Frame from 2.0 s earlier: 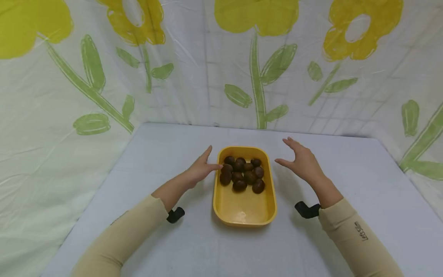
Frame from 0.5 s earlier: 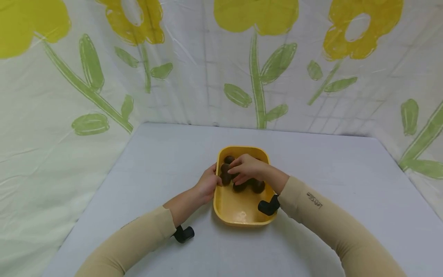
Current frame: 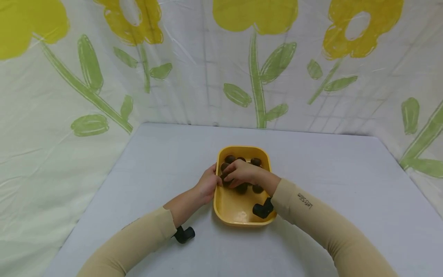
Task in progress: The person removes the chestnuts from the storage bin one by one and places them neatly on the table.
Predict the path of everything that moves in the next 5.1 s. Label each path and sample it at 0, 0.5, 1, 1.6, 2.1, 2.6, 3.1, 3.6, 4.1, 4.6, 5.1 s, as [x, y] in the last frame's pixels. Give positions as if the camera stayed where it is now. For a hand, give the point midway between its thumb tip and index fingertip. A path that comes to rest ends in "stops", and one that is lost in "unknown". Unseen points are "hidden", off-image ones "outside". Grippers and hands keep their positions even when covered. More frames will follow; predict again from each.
dark brown chestnut: [226, 178] [226, 179] [227, 174] [258, 149] [277, 148] [287, 156] [283, 161] [283, 162] stops
right hand: [221, 177] [219, 177] [220, 172] [255, 147] [275, 143] [281, 157] [278, 161] [278, 163] [279, 163] [275, 148] [255, 146]

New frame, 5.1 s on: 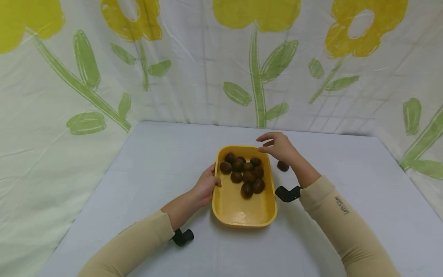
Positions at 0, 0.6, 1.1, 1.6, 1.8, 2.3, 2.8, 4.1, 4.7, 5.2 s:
dark brown chestnut: [230, 158] [230, 158] [230, 158] [227, 161] [226, 162] [224, 163] [229, 159] [267, 146] [293, 147] [303, 157]
right hand: [255, 146] [232, 158] [223, 162] [219, 170] [219, 171] [218, 171] [222, 164] [262, 144] [289, 146] [299, 156]

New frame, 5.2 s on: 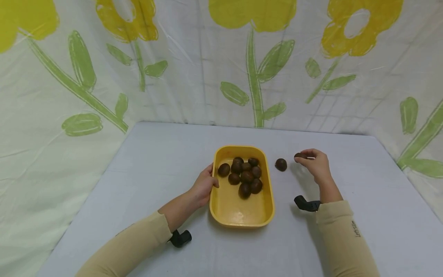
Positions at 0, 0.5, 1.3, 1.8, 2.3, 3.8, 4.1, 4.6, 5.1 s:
dark brown chestnut: [300, 157] [303, 162] [303, 164] stops
right hand: [296, 156] [299, 161] [301, 164] [301, 163] [292, 148] [230, 152] [222, 162] [218, 170] [218, 170]

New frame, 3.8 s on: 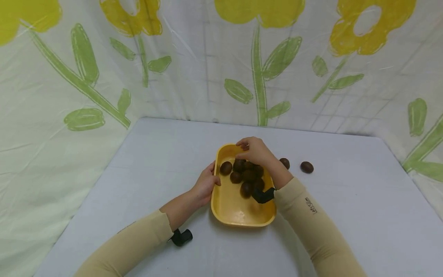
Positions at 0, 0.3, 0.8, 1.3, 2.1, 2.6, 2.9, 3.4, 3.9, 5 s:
dark brown chestnut: [226, 168] [226, 168] [225, 168] [224, 167] [227, 160] [234, 154] [243, 150] [264, 147] [281, 146] [322, 158]
right hand: [233, 151] [225, 160] [221, 169] [220, 169] [220, 162] [226, 155] [235, 150] [257, 143] [277, 142] [321, 154]

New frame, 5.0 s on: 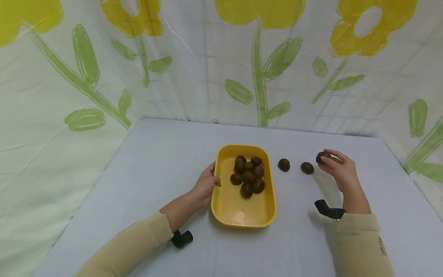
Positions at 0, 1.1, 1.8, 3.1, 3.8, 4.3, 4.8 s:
dark brown chestnut: [323, 158] [333, 168] [330, 169] [334, 169] stops
right hand: [321, 155] [328, 164] [328, 164] [334, 166] [338, 166] [338, 157] [330, 143]

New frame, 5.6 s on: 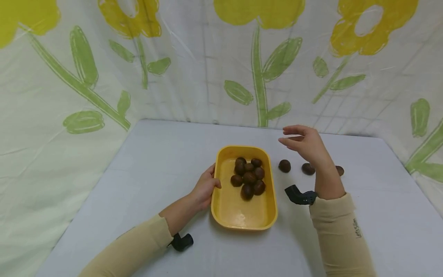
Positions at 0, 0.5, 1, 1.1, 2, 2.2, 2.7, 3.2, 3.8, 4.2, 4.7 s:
dark brown chestnut: [240, 162] [240, 162] [240, 162] [240, 162] [239, 162] [237, 162] [233, 164] [231, 166] [229, 168] [228, 161] [243, 153]
right hand: [279, 133] [251, 148] [241, 154] [239, 155] [237, 165] [232, 164] [226, 168] [225, 173] [223, 170] [221, 165] [237, 155]

